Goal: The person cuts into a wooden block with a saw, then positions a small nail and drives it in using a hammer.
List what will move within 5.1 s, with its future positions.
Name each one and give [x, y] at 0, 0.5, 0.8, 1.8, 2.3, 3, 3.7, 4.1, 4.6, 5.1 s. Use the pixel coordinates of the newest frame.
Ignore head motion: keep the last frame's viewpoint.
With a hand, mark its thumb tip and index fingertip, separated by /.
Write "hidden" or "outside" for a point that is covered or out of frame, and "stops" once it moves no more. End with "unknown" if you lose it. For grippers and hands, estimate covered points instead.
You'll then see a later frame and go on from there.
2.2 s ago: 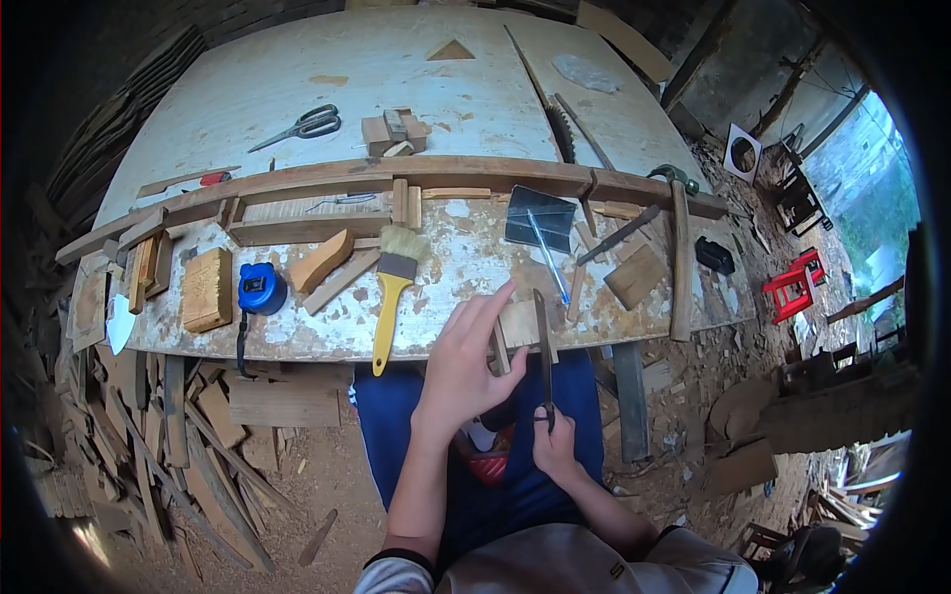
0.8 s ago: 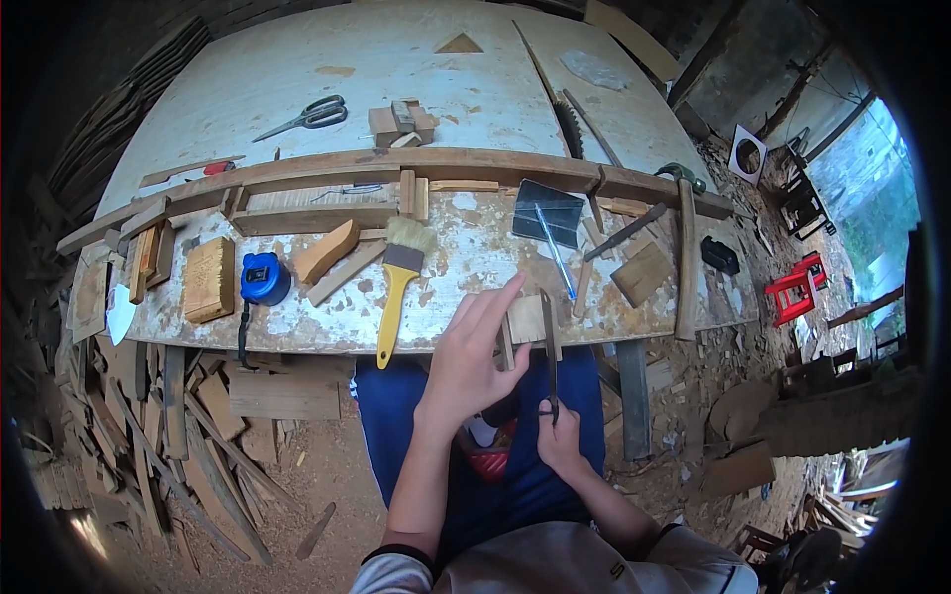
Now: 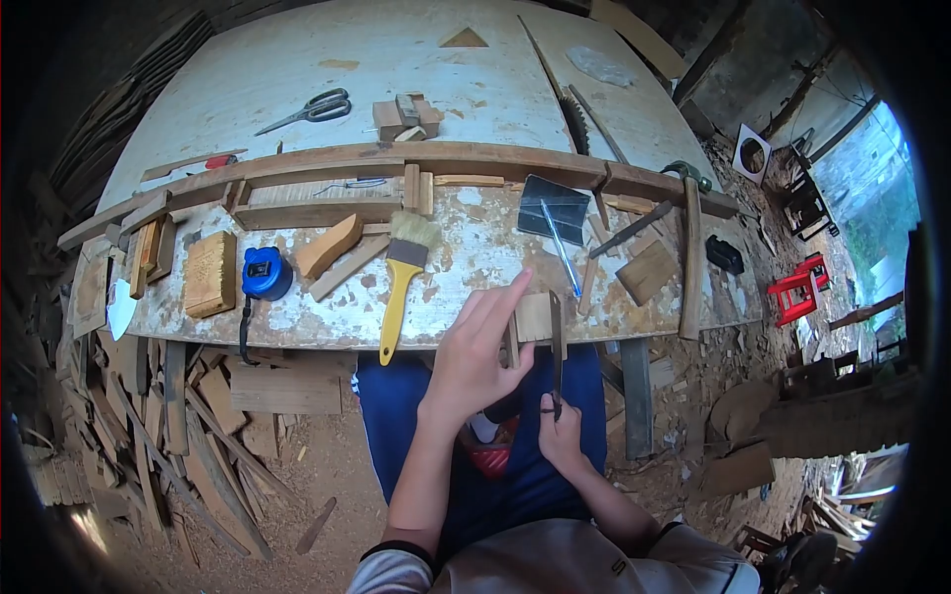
narrow hand saw with dark handle: [557, 353] [558, 349] [557, 354] [547, 348] [549, 349] [561, 340] [558, 340] [556, 347] [559, 326] [546, 337]
left hand: [526, 345]/[529, 268] [526, 347]/[528, 271] [526, 349]/[528, 275] [526, 345]/[524, 268] [527, 344]/[521, 266] [526, 340]/[520, 264] [528, 341]/[521, 264] [525, 341]/[507, 257] [525, 345]/[508, 262] [521, 341]/[499, 257]
right hand: [543, 395]/[542, 408] [543, 395]/[542, 408] [541, 395]/[541, 407] [541, 387]/[540, 402] [542, 390]/[541, 406] [548, 382]/[546, 398] [543, 384]/[542, 398] [541, 378]/[540, 396] [538, 369]/[539, 392] [540, 368]/[541, 386]

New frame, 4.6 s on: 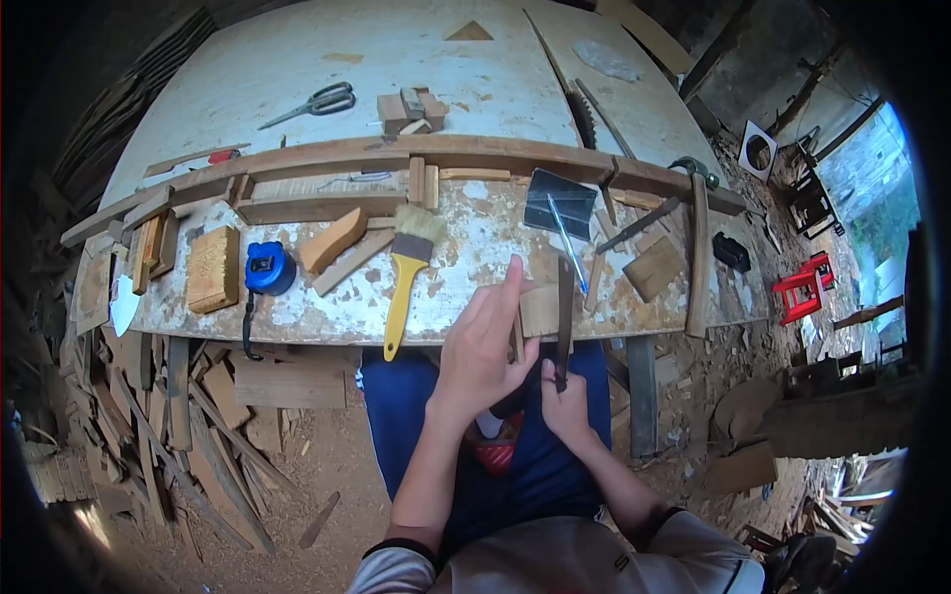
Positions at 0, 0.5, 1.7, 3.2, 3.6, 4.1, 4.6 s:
small wooden block assembly with side strips: [539, 313] [538, 311] [552, 313] [552, 314] [543, 302] [553, 298] [549, 296]
narrow hand saw with dark handle: [565, 322] [552, 333] [541, 339] [552, 318] [542, 343] [565, 333] [556, 343]
left hand: [531, 341]/[515, 257] [527, 338]/[505, 252] [553, 359]/[525, 251] [554, 364]/[504, 243] [551, 355]/[498, 242] [566, 359]/[529, 254] [550, 326]/[530, 276]
right hand: [544, 365]/[544, 388] [546, 364]/[547, 382] [542, 377]/[543, 386] [547, 386]/[544, 393] [552, 393]/[547, 396] [563, 395]/[554, 400] [567, 392]/[556, 399]

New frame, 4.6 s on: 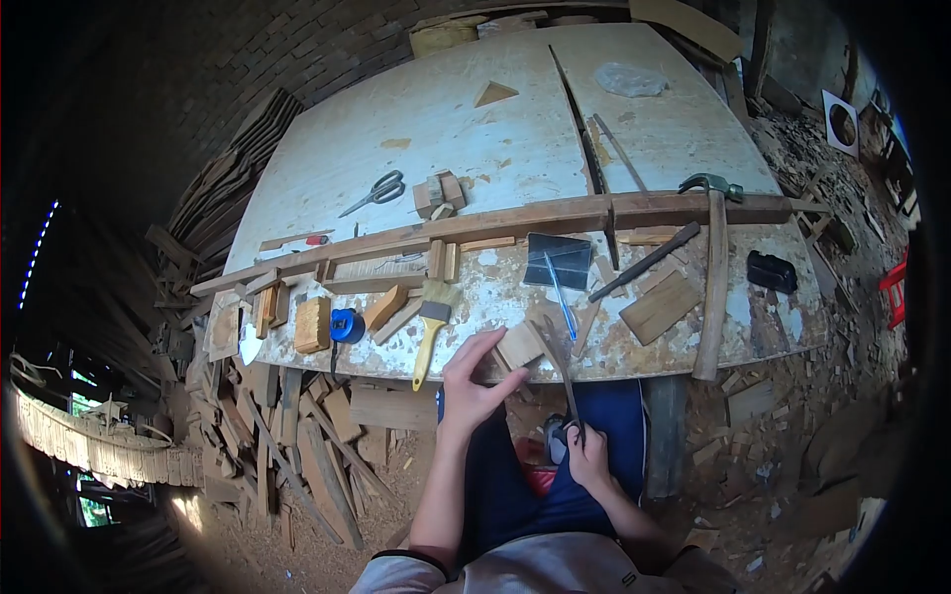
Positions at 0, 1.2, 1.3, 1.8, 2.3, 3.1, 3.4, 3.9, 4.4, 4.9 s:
narrow hand saw with dark handle: [568, 382] [550, 388] [550, 388] [549, 378] [547, 376] [551, 386] [547, 373] [554, 373] [556, 383] [559, 380]
left hand: [523, 370]/[503, 331] [521, 374]/[488, 314] [521, 374]/[488, 314] [521, 374]/[482, 314] [519, 375]/[475, 319] [521, 382]/[469, 327] stops
right hand: [571, 426]/[567, 432] [563, 428]/[561, 423] [562, 428]/[561, 424] [563, 427]/[563, 426] [562, 426]/[561, 425] [556, 411]/[554, 412] [556, 409]/[555, 415] [557, 402]/[558, 410] stops

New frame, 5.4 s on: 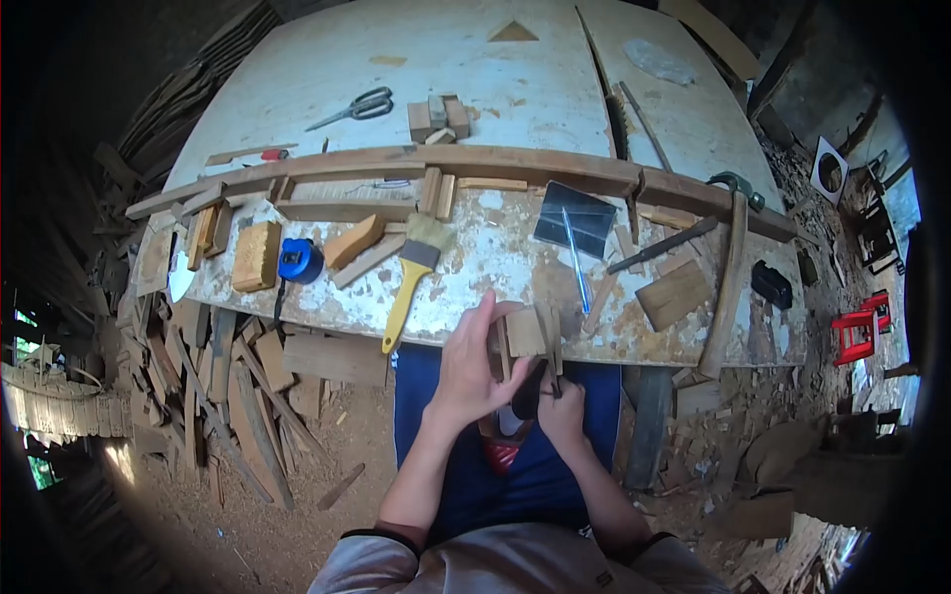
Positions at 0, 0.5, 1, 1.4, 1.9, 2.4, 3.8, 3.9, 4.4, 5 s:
left hand: [524, 359]/[485, 286] [521, 356]/[483, 286] [523, 359]/[483, 287] [519, 355]/[480, 285] [518, 347]/[475, 278] [520, 353]/[513, 304] [507, 355]/[461, 287] stops

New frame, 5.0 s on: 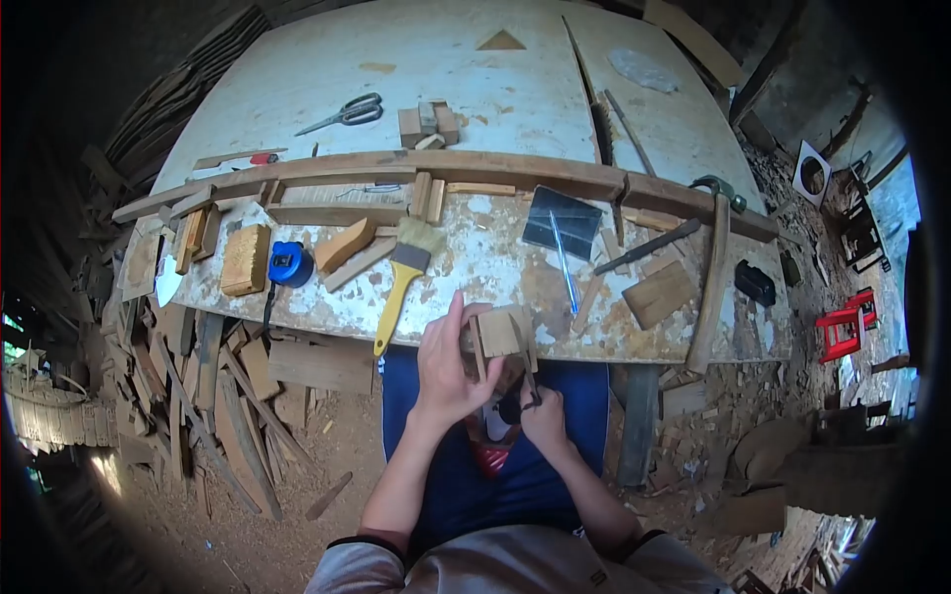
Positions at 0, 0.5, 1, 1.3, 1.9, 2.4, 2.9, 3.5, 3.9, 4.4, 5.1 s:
narrow hand saw with dark handle: [525, 358] [524, 355] [520, 345] [524, 354] [524, 366] [523, 355] [519, 341] [522, 362] [520, 334] [520, 342] [524, 360]

